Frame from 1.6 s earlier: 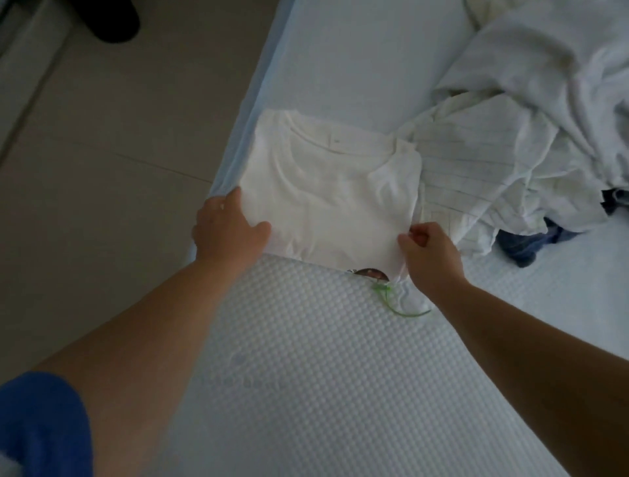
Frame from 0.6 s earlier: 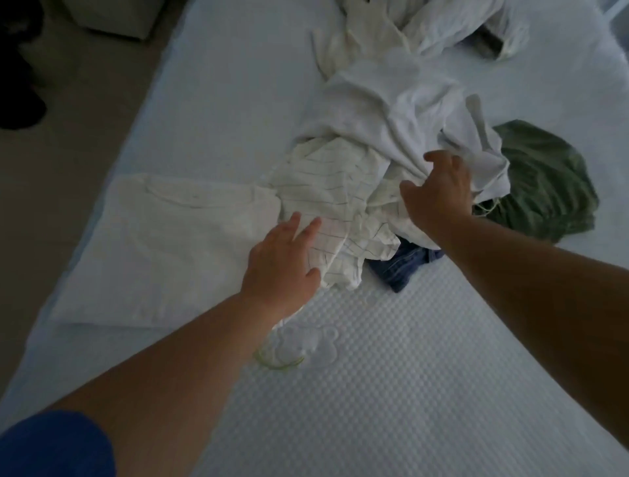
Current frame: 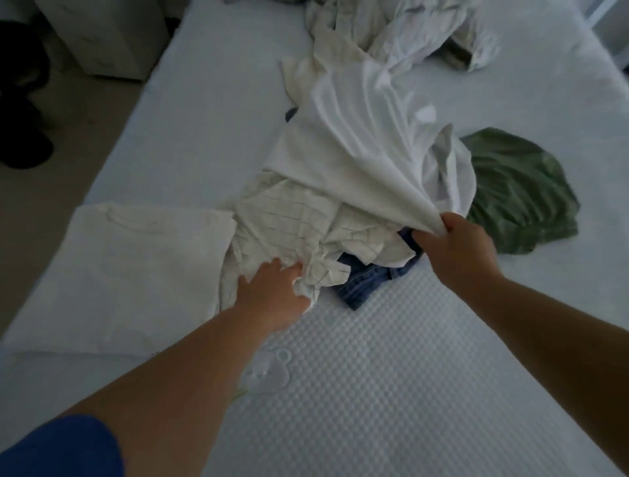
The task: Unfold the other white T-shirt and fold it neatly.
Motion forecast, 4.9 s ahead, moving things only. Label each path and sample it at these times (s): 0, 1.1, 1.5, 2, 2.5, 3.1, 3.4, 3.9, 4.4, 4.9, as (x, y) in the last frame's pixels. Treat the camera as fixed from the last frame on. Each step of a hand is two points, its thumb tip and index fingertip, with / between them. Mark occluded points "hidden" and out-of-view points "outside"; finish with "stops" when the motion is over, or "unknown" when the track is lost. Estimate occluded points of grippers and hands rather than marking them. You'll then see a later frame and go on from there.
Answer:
white T-shirt with cartoon girl print: (374, 152) hidden hidden hidden outside hidden hidden hidden hidden hidden

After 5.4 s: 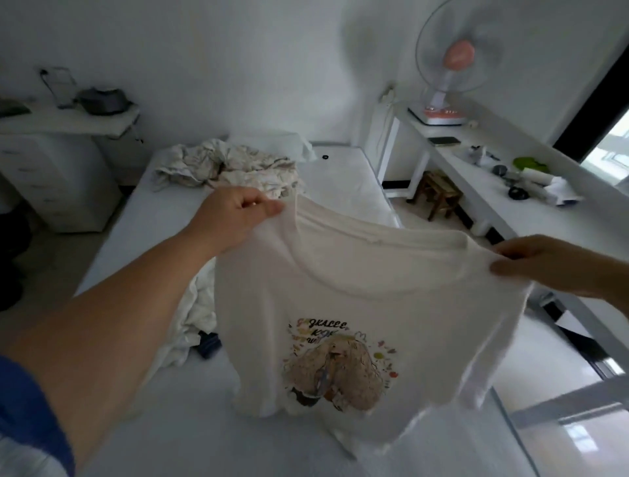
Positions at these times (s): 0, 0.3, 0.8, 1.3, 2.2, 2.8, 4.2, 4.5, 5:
white T-shirt with cartoon girl print: (354, 329) (380, 336) (493, 379) outside (388, 383) (333, 391) (354, 456) (352, 469) (359, 446)
left hand: (283, 201)/(275, 219) (317, 240)/(296, 251) (437, 252)/(424, 261) (608, 164)/(589, 171) (305, 336)/(305, 337) (241, 355)/(247, 351) outside outside outside
right hand: (484, 268)/(477, 273) (522, 261)/(521, 274) outside outside outside/(352, 473) outside outside outside outside

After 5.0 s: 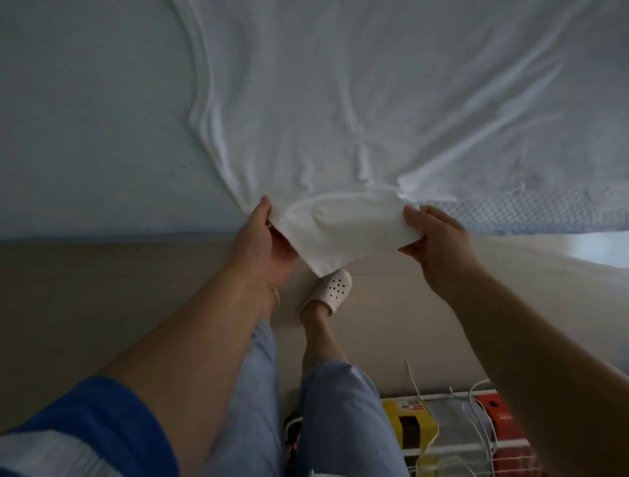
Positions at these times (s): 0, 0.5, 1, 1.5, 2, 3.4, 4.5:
white T-shirt with cartoon girl print: (403, 103) outside outside outside outside outside outside
left hand: (270, 199)/(295, 201) outside (288, 11)/(289, 9) (293, 63)/(283, 83) (280, 39)/(263, 31) outside outside
right hand: (401, 210)/(402, 218) outside outside (387, 43)/(387, 62) (407, 30)/(413, 28) outside outside

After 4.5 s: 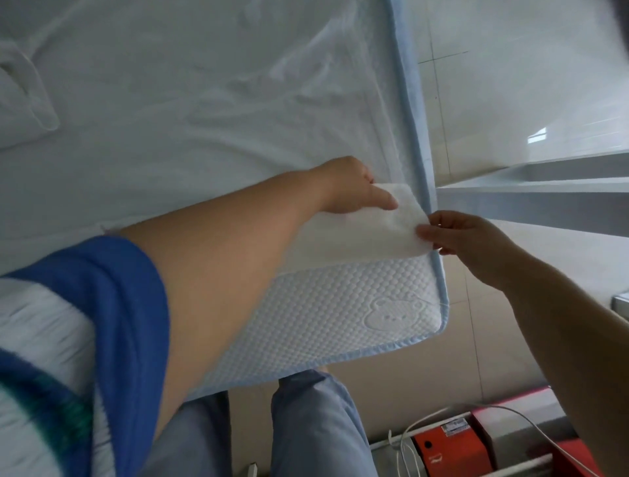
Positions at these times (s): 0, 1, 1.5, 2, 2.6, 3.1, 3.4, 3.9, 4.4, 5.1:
white T-shirt with cartoon girl print: (147, 123) (120, 167) (94, 191) (51, 201) outside outside outside outside outside (10, 240)
left hand: (394, 203)/(375, 205) (171, 212)/(163, 198) (42, 267)/(11, 228) outside outside outside outside outside outside outside
right hand: (414, 234)/(413, 236) (291, 229)/(297, 202) (202, 214)/(208, 188) (145, 254)/(144, 218) (65, 342)/(61, 305) (43, 368)/(47, 350) (1, 325)/(2, 290) outside/(13, 278) (23, 323)/(23, 289) (54, 287)/(56, 284)

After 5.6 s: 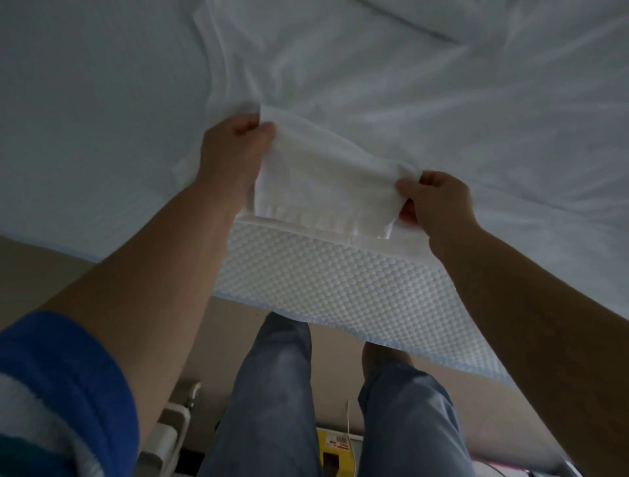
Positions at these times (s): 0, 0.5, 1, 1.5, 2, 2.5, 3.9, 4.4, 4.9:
white T-shirt with cartoon girl print: (432, 128) (438, 126) (446, 119) (465, 134) (465, 120) (474, 124) (456, 157) (453, 146) (444, 143)
left hand: (275, 123)/(277, 123) (325, 180)/(327, 132) (292, 181)/(281, 123) (294, 143)/(300, 134) (335, 64)/(332, 91) (417, 81)/(359, 91) (299, 204)/(297, 187) outside (268, 9)/(270, 9)
right hand: (396, 181)/(400, 180) (357, 214)/(374, 160) (368, 195)/(401, 143) (461, 1)/outside (432, 18)/(440, 15) (455, 110)/(470, 90) (400, 210)/(409, 177) (421, 118)/(425, 120) (401, 144)/(401, 138)

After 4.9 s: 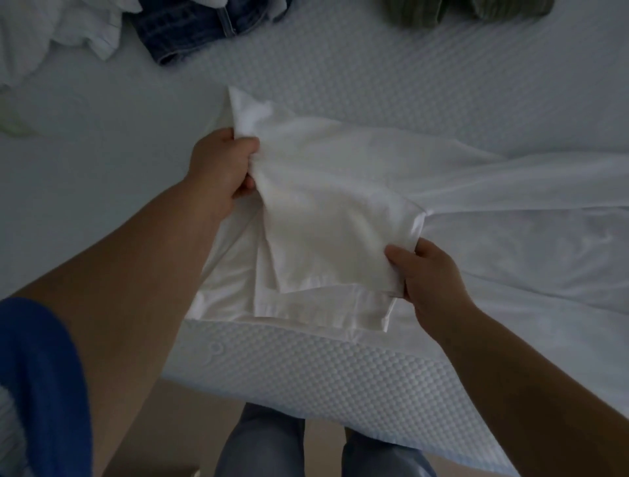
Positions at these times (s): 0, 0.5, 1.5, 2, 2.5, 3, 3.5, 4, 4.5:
white T-shirt with cartoon girl print: (428, 241) (446, 250) (451, 255) (427, 265) (429, 261) (438, 266) (415, 260) (436, 263) (462, 266)
left hand: (260, 143)/(261, 144) (400, 233)/(392, 229) (453, 184)/(442, 175) (425, 259)/(412, 249) (480, 205)/(458, 182) (479, 189)/(470, 172) (479, 153)/(476, 145) (545, 175)/(525, 172) (597, 229)/(582, 197)
right hand: (386, 246)/(386, 241) (488, 283)/(492, 279) outside outside outside outside outside outside outside

